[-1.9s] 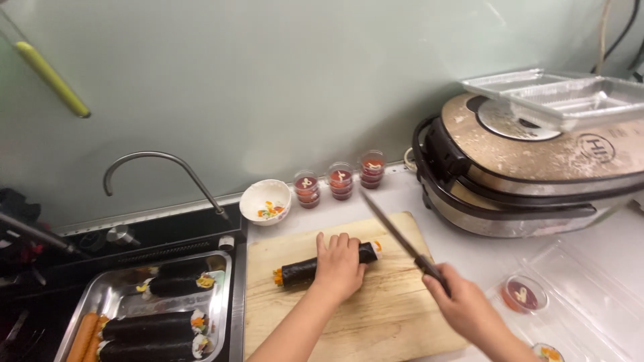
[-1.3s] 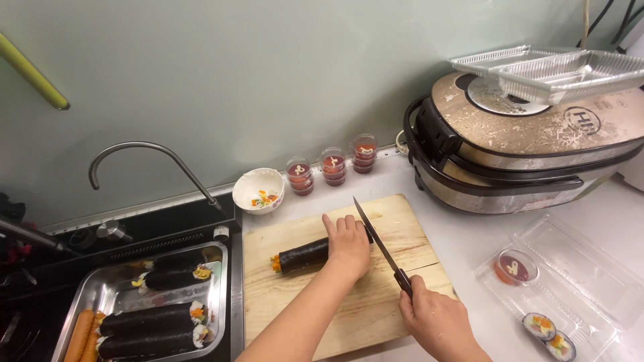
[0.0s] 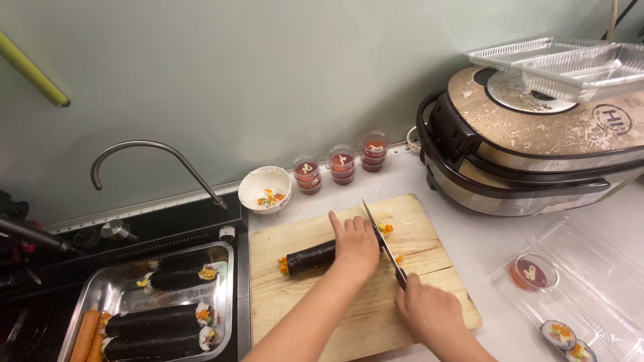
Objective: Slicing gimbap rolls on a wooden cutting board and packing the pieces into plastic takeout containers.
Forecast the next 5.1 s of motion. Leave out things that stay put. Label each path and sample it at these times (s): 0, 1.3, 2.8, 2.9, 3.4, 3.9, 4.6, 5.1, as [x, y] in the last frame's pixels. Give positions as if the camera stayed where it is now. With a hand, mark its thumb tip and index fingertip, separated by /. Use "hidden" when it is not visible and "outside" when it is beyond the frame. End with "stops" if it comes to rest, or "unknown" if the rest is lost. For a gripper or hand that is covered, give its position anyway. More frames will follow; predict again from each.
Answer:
kitchen knife with dark handle: [387, 251] [430, 260] [371, 242] [372, 246] [387, 273] [386, 262] [382, 269] [404, 265]
seaweed-wrapped gimbap roll: [333, 250] [333, 250] [325, 247] [324, 248] [325, 247] [317, 246] [310, 248] [312, 252]
colorful gimbap filling scraps: [389, 233] [389, 233] [389, 233] [389, 233] [389, 233] [389, 233] [383, 244] [382, 246]
left hand: [366, 240]/[360, 222] [334, 270]/[342, 246] [359, 244]/[353, 224] [358, 245]/[353, 225] [354, 241]/[352, 225] [355, 247]/[343, 226] [348, 249]/[336, 224] [350, 252]/[355, 248]
right hand: [403, 295]/[417, 294] [442, 298]/[439, 308] [380, 275]/[391, 282] [383, 281]/[395, 286] [399, 314]/[413, 315] [399, 306]/[409, 321] [399, 311]/[412, 312] [416, 305]/[421, 320]

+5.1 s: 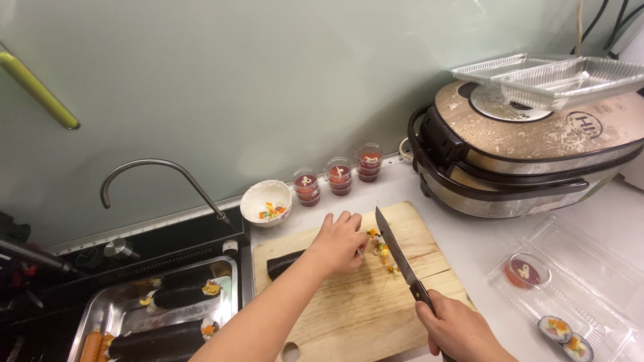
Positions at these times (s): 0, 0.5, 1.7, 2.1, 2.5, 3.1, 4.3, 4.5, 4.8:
kitchen knife with dark handle: [404, 265] [418, 260] [405, 271] [328, 219] [284, 199] [310, 209] [420, 276] [419, 282] [394, 250]
colorful gimbap filling scraps: [382, 248] [384, 249] [388, 241] [307, 189] [266, 209] stops
left hand: [351, 256]/[357, 252] [370, 240]/[366, 232] [387, 252]/[373, 231] [315, 199]/[301, 180] [250, 198]/[251, 193] [254, 213]/[252, 207] [385, 262]/[376, 241] [381, 256]/[378, 239] [351, 224]/[348, 217]
right hand: [418, 304]/[424, 318] [440, 294]/[445, 295] [426, 309]/[424, 289] [344, 246]/[345, 230] [303, 218]/[299, 203] [342, 228]/[325, 210] [450, 307]/[443, 285] [446, 310]/[440, 293] [420, 274]/[412, 251]

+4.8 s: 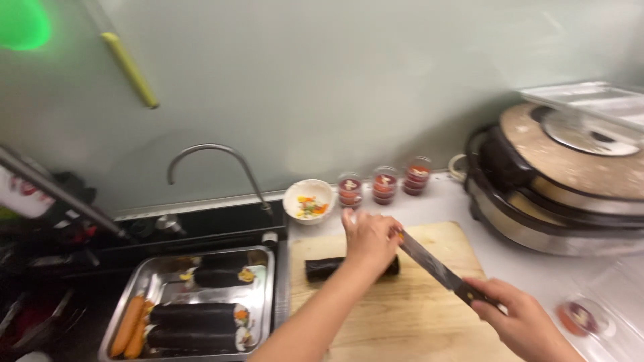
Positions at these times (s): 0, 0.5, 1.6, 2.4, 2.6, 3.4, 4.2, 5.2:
kitchen knife with dark handle: [443, 275] [342, 213] [346, 216] [435, 243] [461, 265] [437, 270] [422, 249] [417, 254]
seaweed-wrapped gimbap roll: [351, 267] [351, 267] [351, 267] [351, 267] [351, 263] [374, 264] stops
left hand: [401, 240]/[398, 232] [290, 203]/[293, 189] [287, 216]/[292, 196] [336, 246]/[337, 227] [377, 288]/[375, 241] [413, 272]/[404, 243] [407, 261]/[401, 247] [407, 263]/[400, 246]
right hand: [470, 305]/[462, 279] [365, 227]/[358, 211] [373, 238]/[366, 221] [450, 276]/[449, 260] [472, 296]/[471, 284] [455, 311]/[460, 297] [433, 278]/[442, 285] [430, 290]/[441, 293]

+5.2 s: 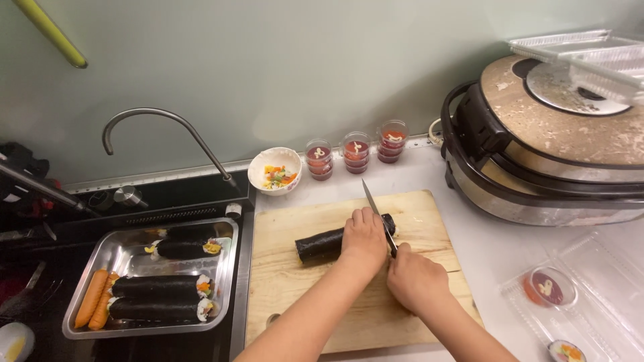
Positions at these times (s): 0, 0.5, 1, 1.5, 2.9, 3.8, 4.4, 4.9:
kitchen knife with dark handle: [384, 227] [400, 249] [397, 251] [389, 247] [395, 245] [385, 255] [373, 233] [382, 253]
left hand: [376, 236]/[370, 219] [375, 251]/[369, 213] [368, 241]/[364, 221] [368, 237]/[363, 218] [361, 249]/[359, 208] [363, 241]/[357, 221] [364, 238]/[357, 218] [358, 246]/[354, 221]
right hand: [395, 263]/[407, 265] [412, 286]/[427, 288] [407, 293]/[423, 296] [398, 289]/[414, 287] [404, 284]/[421, 286] [394, 293]/[408, 291] [383, 269]/[397, 272] [394, 293]/[409, 294]

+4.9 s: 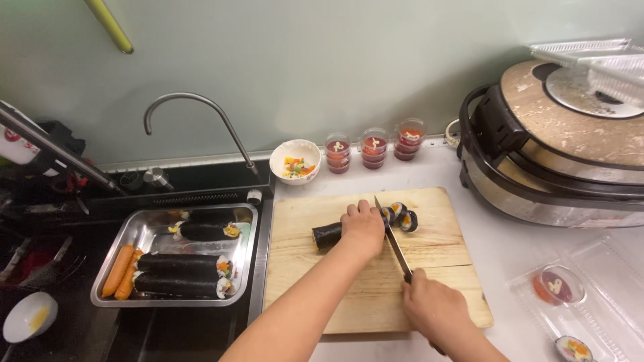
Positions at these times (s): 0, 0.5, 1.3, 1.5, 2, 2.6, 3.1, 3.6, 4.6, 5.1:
kitchen knife with dark handle: [395, 246] [399, 248] [398, 245] [393, 240] [391, 243] [375, 220] [373, 220] [373, 222] [387, 244] [370, 220]
left hand: [372, 239]/[368, 215] [377, 242]/[369, 222] [365, 245]/[362, 214] [369, 247]/[360, 217] [369, 241]/[358, 218] [363, 238]/[359, 219] [363, 237]/[361, 218] [363, 238]/[359, 215] [359, 242]/[355, 219] [360, 243]/[354, 219]
right hand: [406, 285]/[421, 287] [413, 289]/[427, 289] [410, 285]/[424, 285] [406, 283]/[419, 280] [403, 284]/[417, 283] [385, 252]/[398, 255] [383, 252]/[396, 255] [383, 254]/[394, 258] [401, 284]/[417, 286] [380, 252]/[393, 255]

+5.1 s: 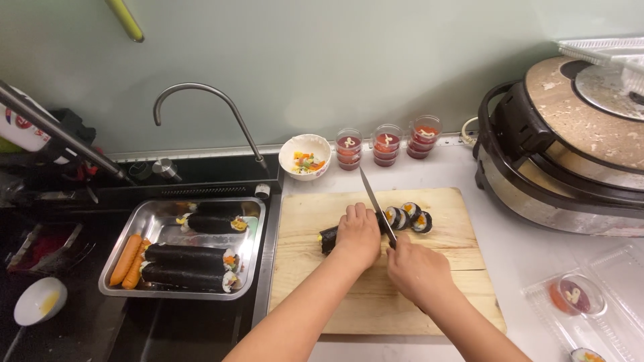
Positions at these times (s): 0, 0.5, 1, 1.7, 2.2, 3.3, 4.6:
kitchen knife with dark handle: [381, 216] [381, 218] [379, 220] [399, 241] [387, 235] [380, 233] [374, 224]
left hand: [370, 239]/[365, 215] [372, 237]/[365, 213] [371, 231]/[365, 212] [374, 247]/[360, 209] [363, 237]/[351, 207] [369, 235]/[355, 213] [363, 229]/[355, 207]
right hand: [391, 249]/[404, 253] [392, 251]/[405, 254] [390, 254]/[403, 257] [408, 285]/[423, 284] [402, 274]/[418, 277] [390, 274]/[407, 276] [385, 258]/[398, 260]

